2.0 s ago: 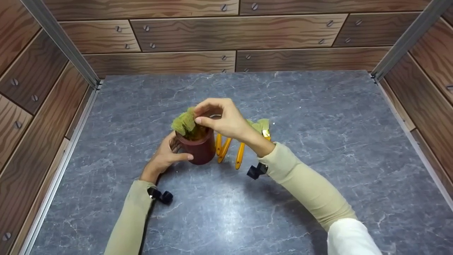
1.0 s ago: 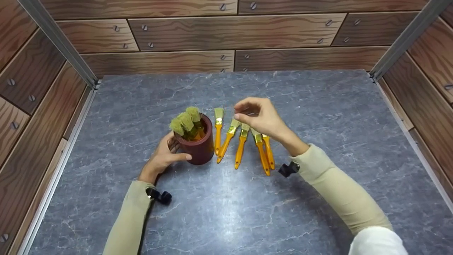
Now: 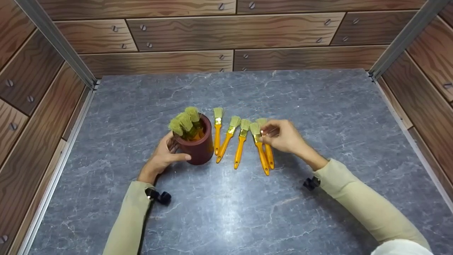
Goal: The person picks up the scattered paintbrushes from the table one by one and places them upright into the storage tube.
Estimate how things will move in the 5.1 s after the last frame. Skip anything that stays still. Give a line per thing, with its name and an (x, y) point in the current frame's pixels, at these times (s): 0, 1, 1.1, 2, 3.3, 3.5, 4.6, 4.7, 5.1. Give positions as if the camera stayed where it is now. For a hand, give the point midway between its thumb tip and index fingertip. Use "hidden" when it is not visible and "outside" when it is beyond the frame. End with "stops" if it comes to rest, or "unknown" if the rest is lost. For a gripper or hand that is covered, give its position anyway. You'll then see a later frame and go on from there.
paintbrush with orange handle: (268, 145) (266, 143) (266, 142) (267, 140) (241, 111) (234, 110) (199, 109) (197, 110) (190, 125)
right hand: (266, 139) (272, 149) (272, 149) (274, 148) (248, 122) (241, 121) (207, 120) (205, 121) (200, 124)

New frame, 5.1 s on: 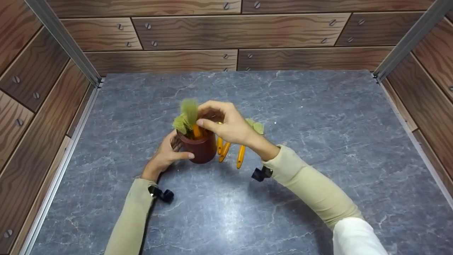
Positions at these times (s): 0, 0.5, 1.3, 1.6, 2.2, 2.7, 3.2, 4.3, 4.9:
paintbrush with orange handle: (259, 130) (259, 130) (259, 130) (259, 130) (259, 130) (264, 148) (263, 148) (263, 147) (261, 137)
right hand: (204, 123) (208, 123) (235, 127) (245, 132) (263, 145) (269, 153) (269, 154) (268, 154) (266, 147)

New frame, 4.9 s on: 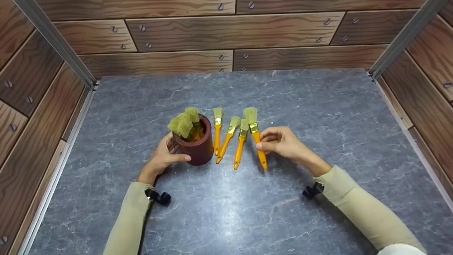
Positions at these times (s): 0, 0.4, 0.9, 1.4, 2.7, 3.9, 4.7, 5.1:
paintbrush with orange handle: (257, 138) (250, 131) (237, 125) (221, 117) (195, 109) (190, 135) stops
right hand: (263, 148) (256, 142) (243, 137) (228, 130) (203, 120) (216, 125) (236, 141) (243, 148)

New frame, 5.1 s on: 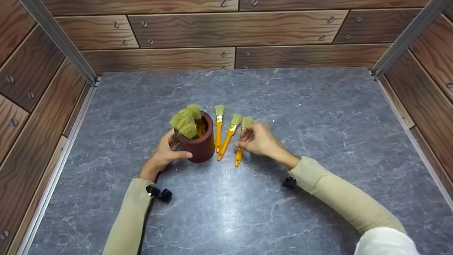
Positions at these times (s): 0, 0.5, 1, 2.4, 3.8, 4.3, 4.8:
paintbrush with orange handle: (242, 142) (242, 141) (243, 141) (247, 137) (251, 127) (247, 114) (232, 108)
right hand: (244, 146) (246, 148) (249, 147) (256, 145) (258, 136) (252, 126) (238, 120)

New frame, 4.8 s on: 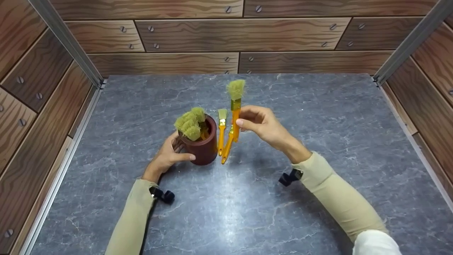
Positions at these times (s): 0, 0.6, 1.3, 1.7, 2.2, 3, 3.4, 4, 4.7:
paintbrush with orange handle: (236, 111) (218, 106) (202, 105) (199, 129) (199, 129) hidden hidden hidden hidden
right hand: (241, 124) (224, 119) (210, 117) (208, 119) (219, 118) (231, 133) (237, 142) (238, 143) (241, 141)

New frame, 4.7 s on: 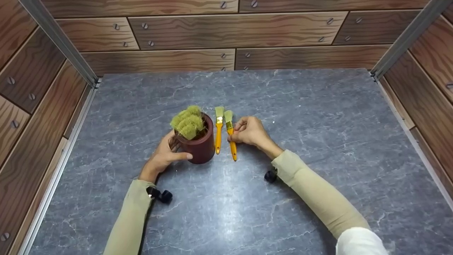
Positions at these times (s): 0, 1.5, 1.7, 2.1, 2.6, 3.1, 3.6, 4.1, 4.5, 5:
paintbrush with orange handle: (231, 135) (231, 112) (228, 110) (221, 106) (206, 109) (198, 112) (199, 131) (199, 131) hidden hidden
right hand: (239, 139) (237, 119) (235, 117) (227, 115) (213, 117) (206, 118) (207, 117) (216, 111) (222, 114) (226, 129)

